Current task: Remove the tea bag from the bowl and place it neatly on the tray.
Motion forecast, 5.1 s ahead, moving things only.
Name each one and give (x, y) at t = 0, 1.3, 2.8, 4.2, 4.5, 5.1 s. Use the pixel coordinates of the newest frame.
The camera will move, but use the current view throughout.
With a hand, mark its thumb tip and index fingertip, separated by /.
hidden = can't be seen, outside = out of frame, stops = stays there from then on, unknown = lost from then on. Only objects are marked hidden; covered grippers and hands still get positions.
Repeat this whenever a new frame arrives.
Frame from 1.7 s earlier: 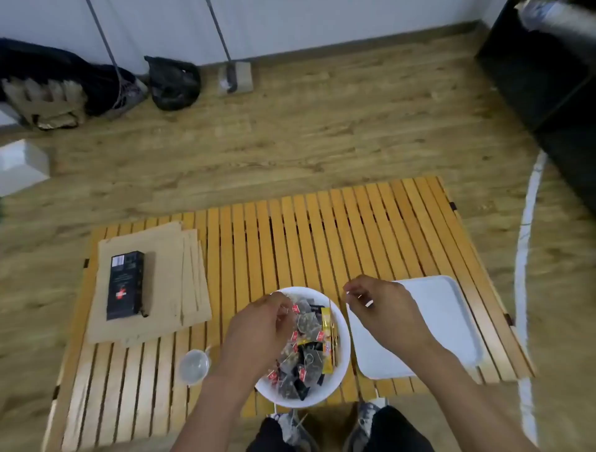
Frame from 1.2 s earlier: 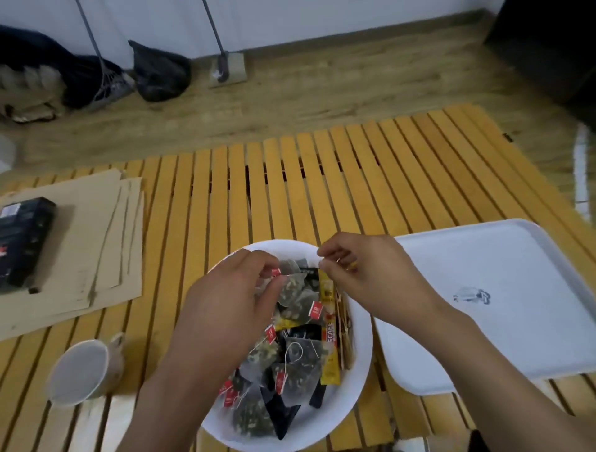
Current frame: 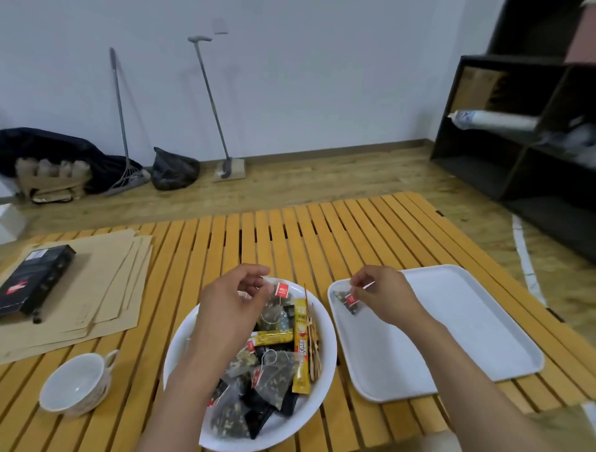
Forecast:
pyramid tea bag with red tag: (277, 300) (321, 281) (360, 292) stops
pyramid tea bag with red tag: hidden hidden (276, 314) (392, 286) (377, 293) (377, 293)
left hand: (269, 286)/(269, 272) (302, 299)/(295, 285) (266, 318)/(267, 303) (275, 315)/(270, 304) (269, 316)/(267, 303) (241, 301)/(234, 277)
right hand: (352, 288)/(352, 286) (326, 284)/(328, 274) (289, 311)/(291, 288) (400, 284)/(397, 279) (390, 297)/(396, 275) (308, 288)/(312, 272)

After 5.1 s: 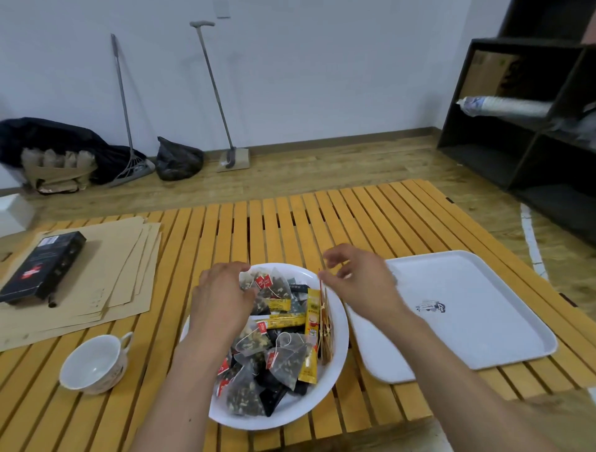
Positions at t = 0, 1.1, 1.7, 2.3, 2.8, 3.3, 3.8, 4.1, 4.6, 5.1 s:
pyramid tea bag with red tag: hidden (279, 286) (298, 270) (415, 272) (409, 272) stops
pyramid tea bag with red tag: hidden (253, 273) (263, 270) (324, 281) (331, 281) (334, 282) (413, 264) (431, 272) (422, 273) (423, 273)
left hand: (253, 286)/(245, 262) (239, 262)/(250, 263) (255, 260)/(265, 256) (327, 273)/(318, 267) (330, 272)/(330, 267) (325, 274)/(332, 272) (317, 267)/(318, 257) (292, 275)/(289, 267) (253, 288)/(239, 272) (249, 296)/(247, 289)
right hand: (320, 272)/(324, 256) (306, 272)/(305, 276) (308, 265)/(310, 267) (428, 265)/(427, 265) (422, 277)/(416, 259) (366, 275)/(370, 266) (405, 264)/(416, 260) (433, 273)/(448, 270) (430, 275)/(428, 260) (309, 279)/(300, 263)

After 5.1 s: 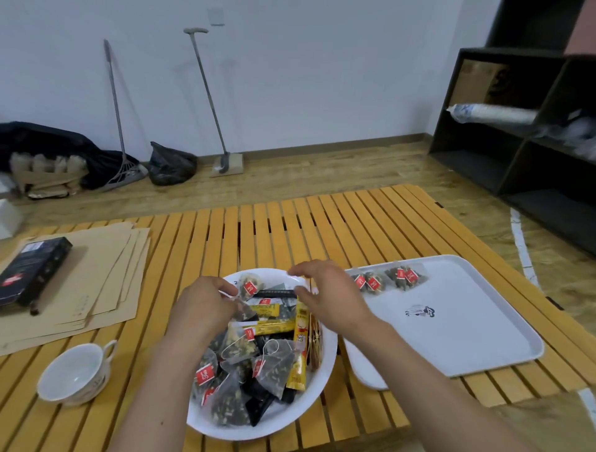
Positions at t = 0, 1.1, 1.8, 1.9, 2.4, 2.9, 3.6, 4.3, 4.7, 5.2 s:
pyramid tea bag with red tag: (250, 286) (447, 274) (433, 269) (431, 270) stops
pyramid tea bag with red tag: (241, 309) (319, 287) (316, 291) (320, 293) (346, 289) (346, 288) (348, 289) (341, 290) (348, 304) (469, 273)
left hand: (237, 302)/(235, 295) (314, 275)/(316, 276) (312, 280)/(314, 281) (314, 281)/(317, 280) (321, 287)/(333, 273) (330, 275)/(334, 284) (331, 276)/(339, 267) (332, 275)/(336, 281) (340, 284)/(338, 280) (325, 281)/(328, 280)
right hand: (298, 284)/(289, 268) (444, 269)/(447, 257) (437, 275)/(441, 259) (431, 276)/(436, 262) (355, 314)/(358, 283) (362, 280)/(350, 286) (361, 284)/(356, 282) (354, 301)/(350, 271) (358, 290)/(353, 288) (479, 267)/(479, 266)

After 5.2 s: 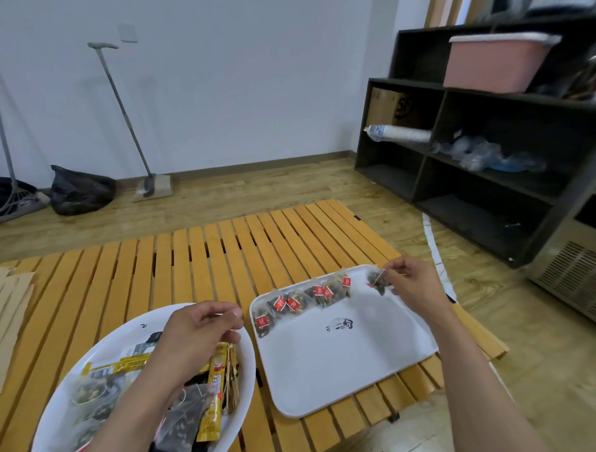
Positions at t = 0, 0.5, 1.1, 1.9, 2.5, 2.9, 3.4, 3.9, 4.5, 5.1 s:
pyramid tea bag with red tag: (377, 281) (360, 285) (354, 283) stops
pyramid tea bag with red tag: (182, 418) (182, 418) (182, 418) (173, 430) (346, 282) (374, 288) (388, 283) (382, 284) (372, 282) (369, 282)
pyramid tea bag with red tag: hidden hidden hidden (133, 409) (221, 341) (280, 344) (275, 346) (274, 348) (274, 347) (272, 341)
left hand: (237, 311)/(240, 310) (235, 314)/(239, 312) (213, 313)/(215, 310) (146, 383)/(129, 388) (212, 320)/(216, 320) (271, 326)/(276, 328) (267, 327)/(272, 329) (266, 328)/(271, 330) (265, 329)/(271, 329) (261, 323)/(267, 322)
right hand: (384, 275)/(384, 273) (376, 275)/(373, 266) (359, 289)/(367, 269) (162, 450)/(153, 412) (349, 279)/(350, 281) (376, 289)/(381, 278) (395, 278)/(395, 277) (381, 280)/(399, 274) (375, 285)/(382, 281) (377, 278)/(382, 262)

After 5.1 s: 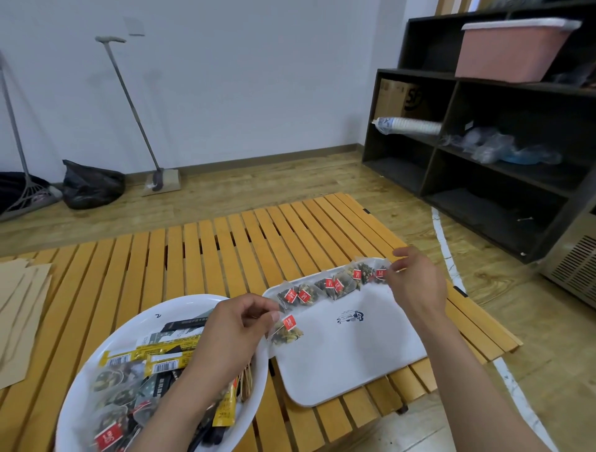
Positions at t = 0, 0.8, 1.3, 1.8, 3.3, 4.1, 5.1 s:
pyramid tea bag with red tag: (206, 394) (206, 394) (206, 394) (204, 397) (304, 323) stops
pyramid tea bag with red tag: (111, 431) (111, 431) (111, 431) (111, 431) (255, 333) (332, 322) (321, 321)
left hand: (274, 313)/(280, 312) (208, 302)/(209, 293) (143, 334)/(141, 320) (159, 387)/(150, 368) (249, 320)/(249, 312) (268, 330)/(266, 324) (161, 378)/(150, 366)
right hand: (389, 271)/(394, 255) (306, 335)/(309, 315) (298, 342)/(295, 328) (190, 423)/(203, 376) (313, 324)/(312, 298) (343, 331)/(345, 312) (325, 314)/(331, 285)

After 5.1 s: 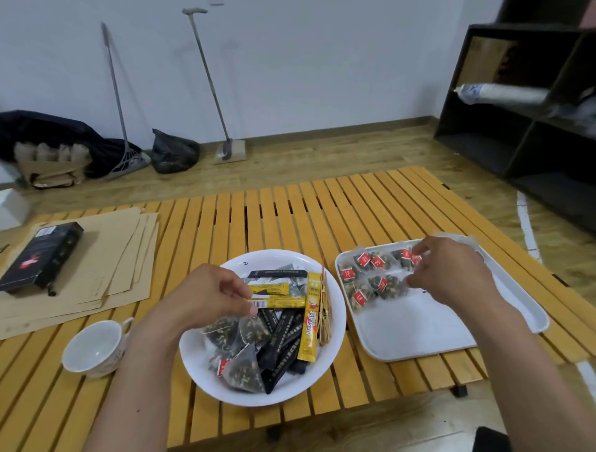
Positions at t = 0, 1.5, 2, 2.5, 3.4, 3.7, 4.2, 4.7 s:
pyramid tea bag with red tag: (243, 372) (426, 281) (419, 281) stops
pyramid tea bag with red tag: (252, 332) (250, 357) (306, 292) (334, 294) (458, 265) (446, 284) (436, 278) (435, 281)
left hand: (259, 311)/(249, 301) (240, 352)/(249, 336) (298, 299)/(291, 285) (331, 283)/(320, 278) (345, 264)/(347, 256) (335, 276)/(336, 272) (288, 274)/(287, 266) (224, 314)/(220, 288)
right hand: (404, 281)/(412, 254) (440, 269)/(443, 279) (439, 259)/(436, 267) (351, 269)/(349, 271) (474, 262)/(469, 262) (473, 281)/(470, 275) (440, 291)/(445, 265) (251, 343)/(252, 328)

